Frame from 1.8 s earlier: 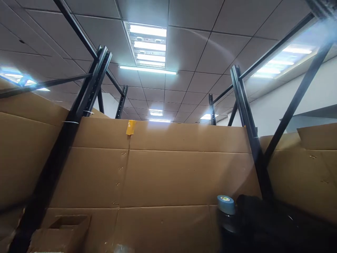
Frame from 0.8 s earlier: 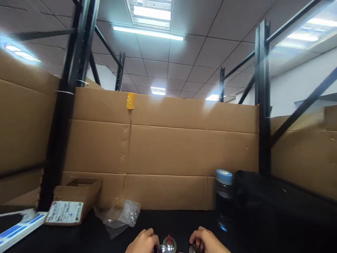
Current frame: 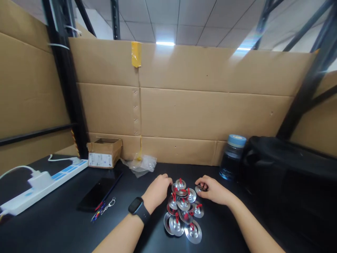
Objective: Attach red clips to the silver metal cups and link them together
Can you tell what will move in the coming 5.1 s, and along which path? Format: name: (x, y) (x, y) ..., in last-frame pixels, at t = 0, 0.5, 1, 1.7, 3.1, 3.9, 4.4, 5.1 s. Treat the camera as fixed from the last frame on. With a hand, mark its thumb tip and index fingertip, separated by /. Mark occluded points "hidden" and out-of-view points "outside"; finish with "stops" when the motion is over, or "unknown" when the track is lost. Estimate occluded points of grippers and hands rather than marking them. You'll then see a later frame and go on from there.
pair of silver metal cups: (182, 193) (182, 193) (182, 193) (184, 193) (186, 192) (187, 192) (185, 188) (187, 188)
red clip: hidden (181, 192) (183, 191) hidden (186, 181) (189, 183) (187, 185) (183, 187)
left hand: (167, 185)/(173, 187) (176, 179)/(179, 177) (184, 192)/(185, 191) (186, 198)/(187, 194) (181, 183)/(190, 184) (184, 185)/(191, 186) (185, 189)/(186, 189) (178, 187)/(183, 188)
right hand: (201, 193)/(197, 186) (200, 190)/(196, 186) (198, 189)/(194, 185) (198, 188)/(193, 184) (191, 186)/(189, 177) (189, 196)/(191, 187) (188, 196)/(191, 178) (185, 195)/(186, 182)

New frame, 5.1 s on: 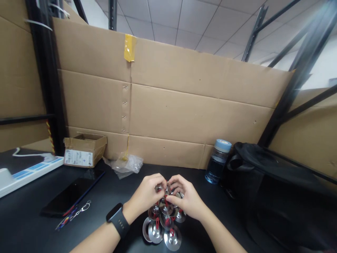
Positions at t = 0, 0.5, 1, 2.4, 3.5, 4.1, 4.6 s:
pair of silver metal cups: (170, 191) (186, 185) (186, 189) (184, 187) (184, 187) hidden hidden
pair of silver metal cups: (175, 198) (175, 198) (175, 198) (175, 198) (171, 199) (171, 197) (169, 189)
red clip: (165, 190) (151, 181) (146, 189) (151, 186) (152, 186) hidden hidden
left hand: (161, 189)/(165, 191) (151, 182)/(156, 184) (145, 179)/(152, 181) (146, 185)/(149, 187) (148, 183)/(149, 187) (149, 182)/(155, 178) (169, 187)/(172, 187)
right hand: (166, 199)/(169, 185) (183, 187)/(183, 175) (183, 197)/(183, 187) (177, 189)/(173, 182) (170, 202)/(160, 199) (172, 191)/(165, 192) (172, 185)/(173, 178)

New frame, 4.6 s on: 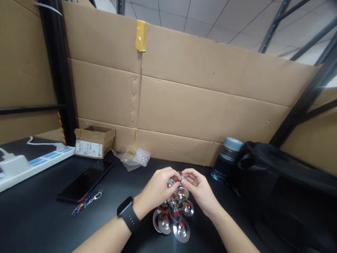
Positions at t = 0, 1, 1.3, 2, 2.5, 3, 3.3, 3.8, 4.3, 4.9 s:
pair of silver metal cups: (177, 184) (176, 185) (176, 185) (178, 187) (177, 187) (177, 186) (178, 185) (189, 179) (192, 184) (193, 183)
red clip: (180, 179) (181, 180) (180, 181) (179, 180) (180, 184) (179, 184) (180, 184) (169, 175) (160, 179) hidden
left hand: (179, 182)/(182, 182) (178, 182)/(182, 181) (178, 183)/(181, 184) (178, 184)/(181, 183) (179, 185)/(180, 186) (177, 185)/(179, 183) (176, 185)/(177, 183) (167, 174)/(170, 176) (155, 179)/(158, 180) (170, 197)/(174, 196)
right hand: (182, 181)/(182, 174) (184, 181)/(186, 179) (182, 182)/(184, 179) (181, 179)/(184, 179) (180, 180)/(181, 179) (178, 190)/(178, 177) (178, 192)/(178, 177) (182, 181)/(183, 173) (190, 187)/(188, 183) (190, 188)/(188, 184)

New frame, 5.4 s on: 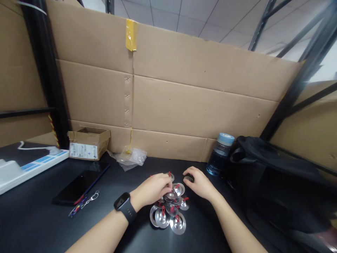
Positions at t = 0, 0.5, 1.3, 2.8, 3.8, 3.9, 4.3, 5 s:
pair of silver metal cups: (170, 194) (170, 191) (171, 191) (172, 183) (191, 177) (192, 177) (191, 178) (189, 179)
red clip: (171, 187) (172, 182) (172, 182) (173, 183) (155, 177) (155, 177) hidden hidden
left hand: (171, 189)/(171, 192) (171, 177)/(172, 180) (172, 175)/(170, 179) (168, 187)/(176, 173) (149, 177)/(155, 176) (148, 179)/(154, 179) (156, 177)/(163, 174) (170, 194)/(174, 192)
right hand: (186, 180)/(183, 177) (173, 188)/(172, 179) (175, 182)/(175, 185) (173, 193)/(170, 179) (189, 178)/(189, 169) (191, 180)/(191, 172) (188, 180)/(188, 174) (186, 184)/(185, 177)

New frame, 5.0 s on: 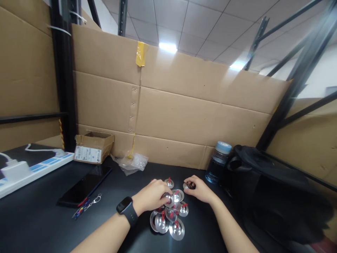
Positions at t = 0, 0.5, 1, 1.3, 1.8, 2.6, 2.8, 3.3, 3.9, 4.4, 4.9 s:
pair of silver metal cups: (167, 199) (168, 200) (167, 199) (169, 195) (172, 189) (173, 187) (174, 187) (187, 182) (190, 186) stops
red clip: hidden hidden hidden hidden (172, 181) (175, 183) (174, 184) (160, 177) (155, 184) stops
left hand: (169, 200)/(173, 198) (169, 201)/(169, 201) (168, 197)/(167, 198) (169, 192)/(168, 195) (171, 180)/(172, 183) (173, 185)/(175, 186) (172, 186)/(172, 189) (158, 176)/(156, 180) (147, 191)/(152, 187) (150, 189)/(161, 184) (152, 188)/(160, 187)
right hand: (185, 191)/(184, 184) (185, 191)/(183, 183) (185, 190)/(184, 180) (184, 188)/(183, 177) (171, 195)/(171, 177) (172, 193)/(173, 177) (171, 195)/(173, 179) (181, 188)/(182, 177) (188, 193)/(187, 184) (187, 192)/(185, 184) (188, 191)/(183, 184)

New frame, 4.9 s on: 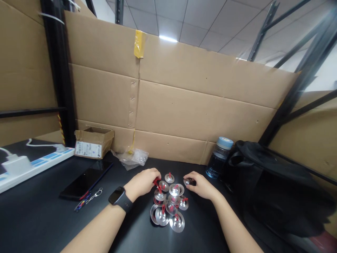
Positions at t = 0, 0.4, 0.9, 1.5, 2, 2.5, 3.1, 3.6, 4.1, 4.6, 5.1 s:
left hand: (153, 182)/(161, 181) (154, 184)/(161, 185) (158, 184)/(166, 183) (155, 183)/(162, 180) (152, 184)/(158, 186) (153, 186)/(158, 188) (155, 185)/(158, 188) (155, 185)/(158, 187) (156, 186)/(159, 185) (162, 176)/(165, 177) (172, 183)/(170, 182)
right hand: (188, 186)/(183, 179) (187, 186)/(183, 179) (187, 187)/(183, 179) (187, 188)/(183, 179) (187, 188)/(183, 179) (173, 197)/(168, 189) (175, 194)/(170, 193) (178, 194)/(171, 192) (182, 187)/(173, 186) (177, 181)/(172, 182) (174, 179)/(174, 181)

